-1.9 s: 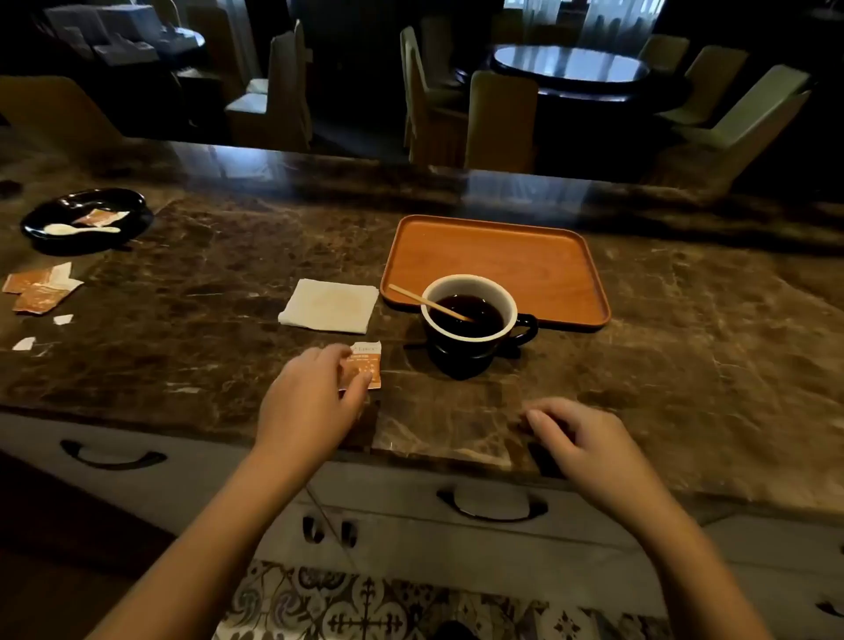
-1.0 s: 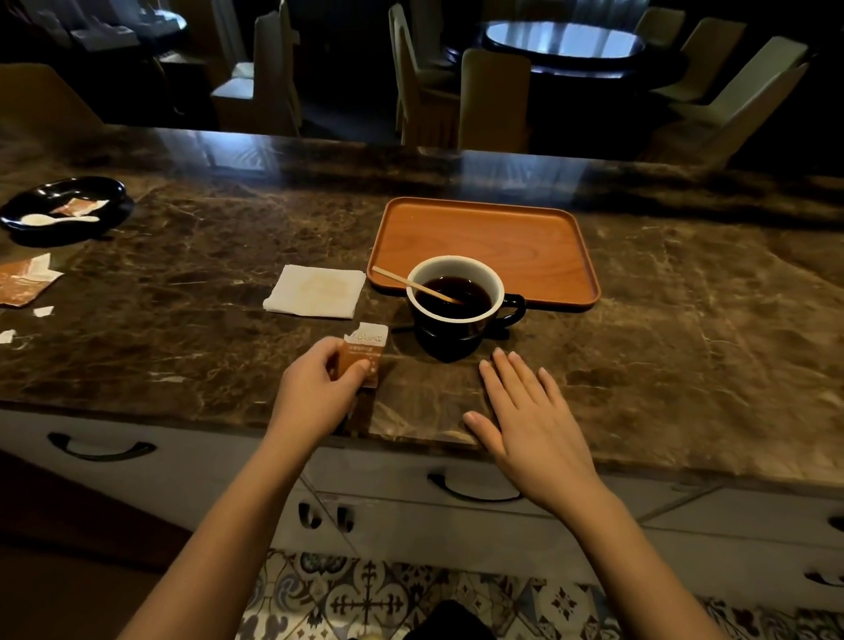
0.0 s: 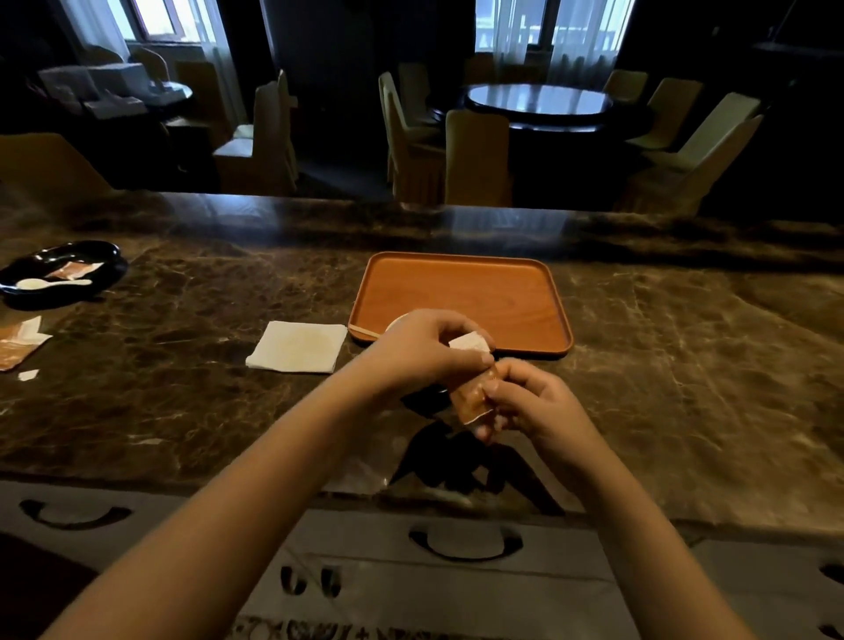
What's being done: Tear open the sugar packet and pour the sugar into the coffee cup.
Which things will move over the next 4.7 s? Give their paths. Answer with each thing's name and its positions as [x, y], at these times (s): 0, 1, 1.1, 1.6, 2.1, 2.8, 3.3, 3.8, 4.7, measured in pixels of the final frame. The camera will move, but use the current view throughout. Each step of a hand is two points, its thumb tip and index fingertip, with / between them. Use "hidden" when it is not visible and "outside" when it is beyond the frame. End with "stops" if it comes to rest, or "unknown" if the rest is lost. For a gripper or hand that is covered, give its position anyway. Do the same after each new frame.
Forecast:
orange and white sugar packet: [472, 383] [444, 287] [446, 289] [444, 287] [446, 288] [444, 289] [448, 288] [456, 290] [430, 295]
left hand: [494, 354]/[498, 345] [442, 292]/[436, 300] [442, 296]/[438, 301] [439, 297]/[434, 303] [441, 299]/[430, 307] [442, 301]/[431, 311] [442, 297]/[434, 306] [453, 276]/[441, 284] [412, 289]/[423, 285]
right hand: [482, 381]/[472, 390] [457, 289]/[448, 292] [459, 291]/[450, 293] [458, 288]/[450, 290] [457, 290]/[450, 294] [457, 292]/[450, 294] [461, 292]/[455, 295] [465, 283]/[457, 279] [442, 298]/[436, 297]

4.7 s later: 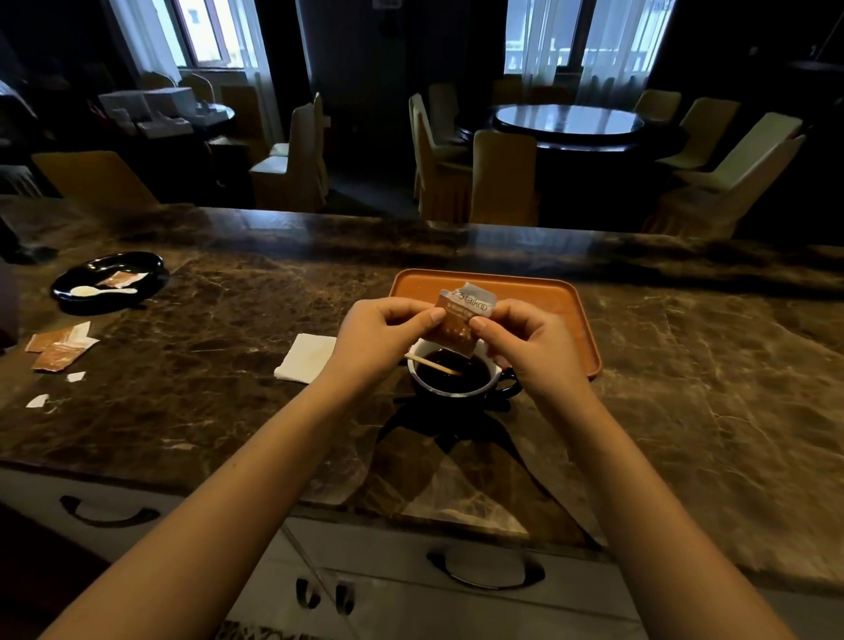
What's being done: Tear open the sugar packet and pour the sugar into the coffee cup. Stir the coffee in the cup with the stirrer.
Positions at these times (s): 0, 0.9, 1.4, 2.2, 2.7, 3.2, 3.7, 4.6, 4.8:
orange and white sugar packet: [460, 318] [344, 400] [334, 418] [346, 414] stops
wooden stirrer: [420, 359] [420, 359] [420, 359] [435, 342] [414, 346] [443, 329] [420, 351] [412, 333] [422, 352]
left hand: [440, 309]/[451, 306] [343, 376]/[352, 386] [336, 400]/[329, 397] [410, 317]/[423, 317] [408, 308]/[411, 317] [440, 308]/[443, 314] [411, 321]/[417, 326] [403, 308]/[412, 304] [414, 323]/[422, 327]
right hand: [470, 319]/[464, 318] [512, 366]/[500, 383] [508, 373]/[501, 388] [505, 368]/[503, 385] [507, 375]/[503, 391] stops

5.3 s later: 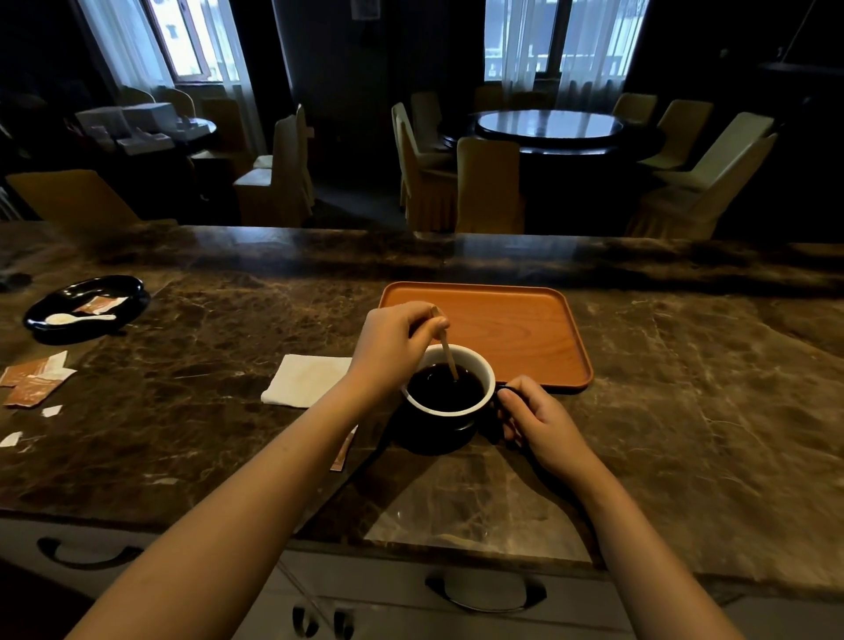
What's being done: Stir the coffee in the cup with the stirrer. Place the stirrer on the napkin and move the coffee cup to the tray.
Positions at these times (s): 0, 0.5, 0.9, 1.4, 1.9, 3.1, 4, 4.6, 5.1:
wooden stirrer: [446, 346] [429, 375] [440, 349] [420, 324] [378, 348] [305, 381] [293, 408] [290, 421] [290, 421]
left hand: [443, 318]/[449, 321] [421, 339]/[428, 347] [436, 323]/[443, 325] [397, 288]/[407, 290] [348, 318]/[355, 311] [267, 414]/[276, 416] [319, 420]/[311, 408] [445, 462]/[413, 404] [445, 463]/[410, 402]

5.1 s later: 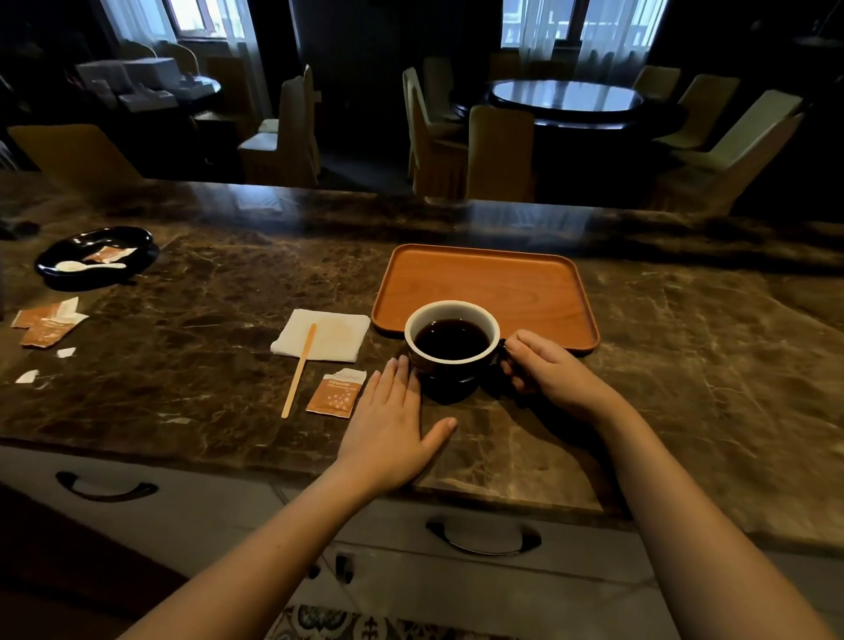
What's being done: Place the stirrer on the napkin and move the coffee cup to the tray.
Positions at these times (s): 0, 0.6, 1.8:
black coffee cup with white interior: [451, 344] [481, 275] [472, 278]
right hand: [503, 339]/[505, 365] [527, 276]/[524, 294] [516, 272]/[508, 292]

